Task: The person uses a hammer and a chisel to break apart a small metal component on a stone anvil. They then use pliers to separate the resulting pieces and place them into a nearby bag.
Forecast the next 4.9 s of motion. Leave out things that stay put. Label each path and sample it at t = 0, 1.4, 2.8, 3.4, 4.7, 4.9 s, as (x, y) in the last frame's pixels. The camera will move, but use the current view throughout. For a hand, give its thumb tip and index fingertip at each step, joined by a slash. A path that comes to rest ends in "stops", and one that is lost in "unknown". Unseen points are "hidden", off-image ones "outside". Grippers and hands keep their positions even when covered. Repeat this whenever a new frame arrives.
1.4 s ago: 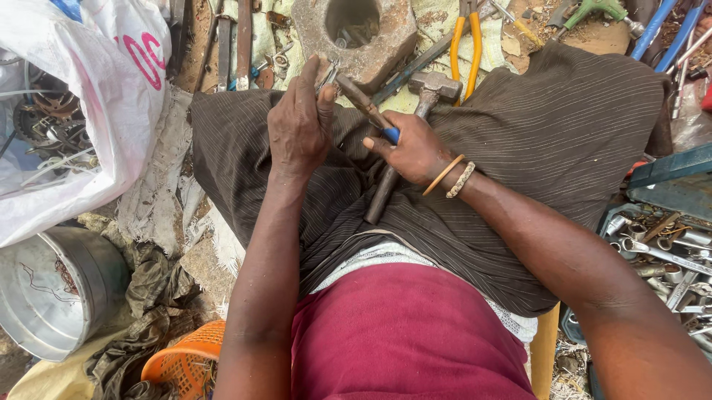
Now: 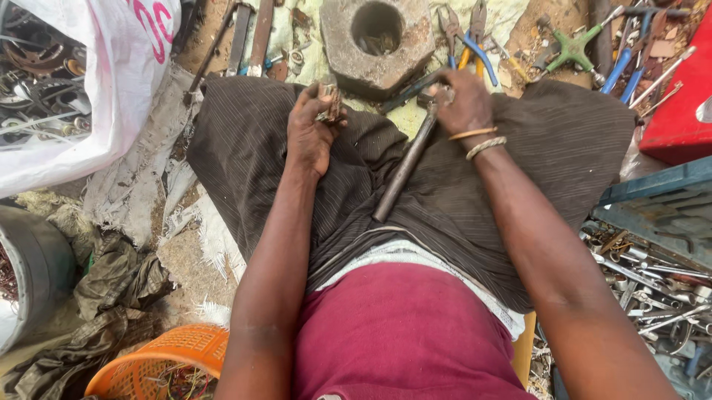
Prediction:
small metal component with copper windings: (328, 102) (266, 108) (360, 92) (363, 103) (322, 39) (359, 66)
blue-handled screwdriver: hidden outside (386, 127) (383, 121) (413, 93) (411, 82)
left hand: (324, 100)/(321, 81) (264, 107)/(264, 89) (353, 65)/(361, 85) (372, 78)/(368, 89) (340, 36)/(345, 43) (338, 41)/(357, 52)
right hand: (430, 93)/(436, 82) outside (388, 133)/(385, 117) (388, 131)/(382, 115) (419, 114)/(415, 94) (415, 105)/(417, 80)

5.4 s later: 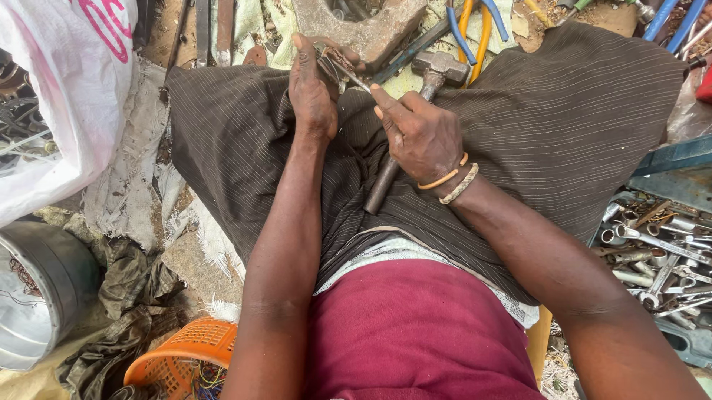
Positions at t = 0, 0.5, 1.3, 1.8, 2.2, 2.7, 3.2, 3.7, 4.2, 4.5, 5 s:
small metal component with copper windings: (334, 64) (338, 81) (347, 66) (333, 78) (322, 74) (327, 78) (332, 89) (329, 90) (317, 64) (315, 49) (341, 53)
blue-handled screwdriver: (367, 89) (380, 101) (402, 77) (404, 81) (381, 110) (381, 111) (362, 115) (371, 119) (478, 20) (524, 17) (524, 17)
metal-handled hammer: (406, 133) (406, 133) (406, 133) (406, 133) (406, 133) (406, 133) (406, 133) (406, 133) (406, 133) (406, 133) (399, 156)
left hand: (301, 45)/(335, 51) (314, 43)/(342, 64) (320, 54)/(346, 36) (306, 55)/(334, 41) (291, 48)/(326, 44) (304, 51)/(341, 61) (314, 62)/(343, 80) (311, 62)/(339, 78) (278, 46)/(322, 39) (321, 35)/(311, 28) (355, 72)/(341, 63)
right hand: (376, 113)/(371, 86) (383, 112)/(376, 94) (396, 97)/(403, 74) (397, 96)/(403, 78) (375, 122)/(380, 106) (380, 121)/(379, 110) (386, 140)/(365, 117) (376, 128)/(368, 113) (483, 41)/(486, 24) (439, 78)/(463, 71) (397, 129)/(429, 96)

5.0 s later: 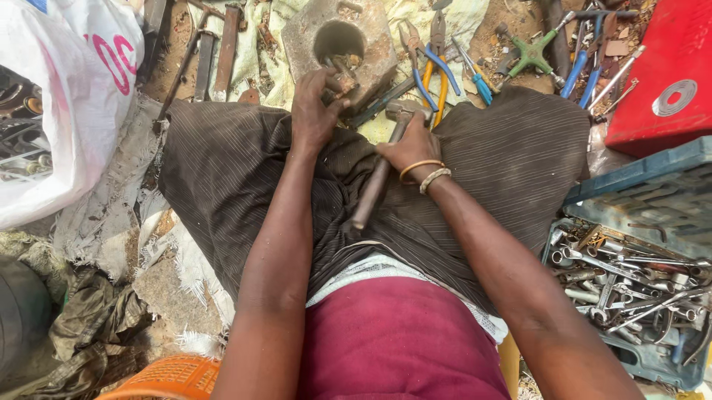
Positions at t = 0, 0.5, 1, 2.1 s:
small metal component with copper windings: (339, 80) (355, 80) (369, 80) (374, 74)
metal-handled hammer: (384, 162) (419, 172) (417, 161) (361, 78)
left hand: (349, 97)/(338, 87) (356, 91)/(353, 83) (380, 98)/(370, 77) (384, 87)/(352, 38)
right hand: (380, 148)/(409, 125) (395, 140)/(396, 143) (395, 133)/(398, 136) (391, 100)/(410, 34)

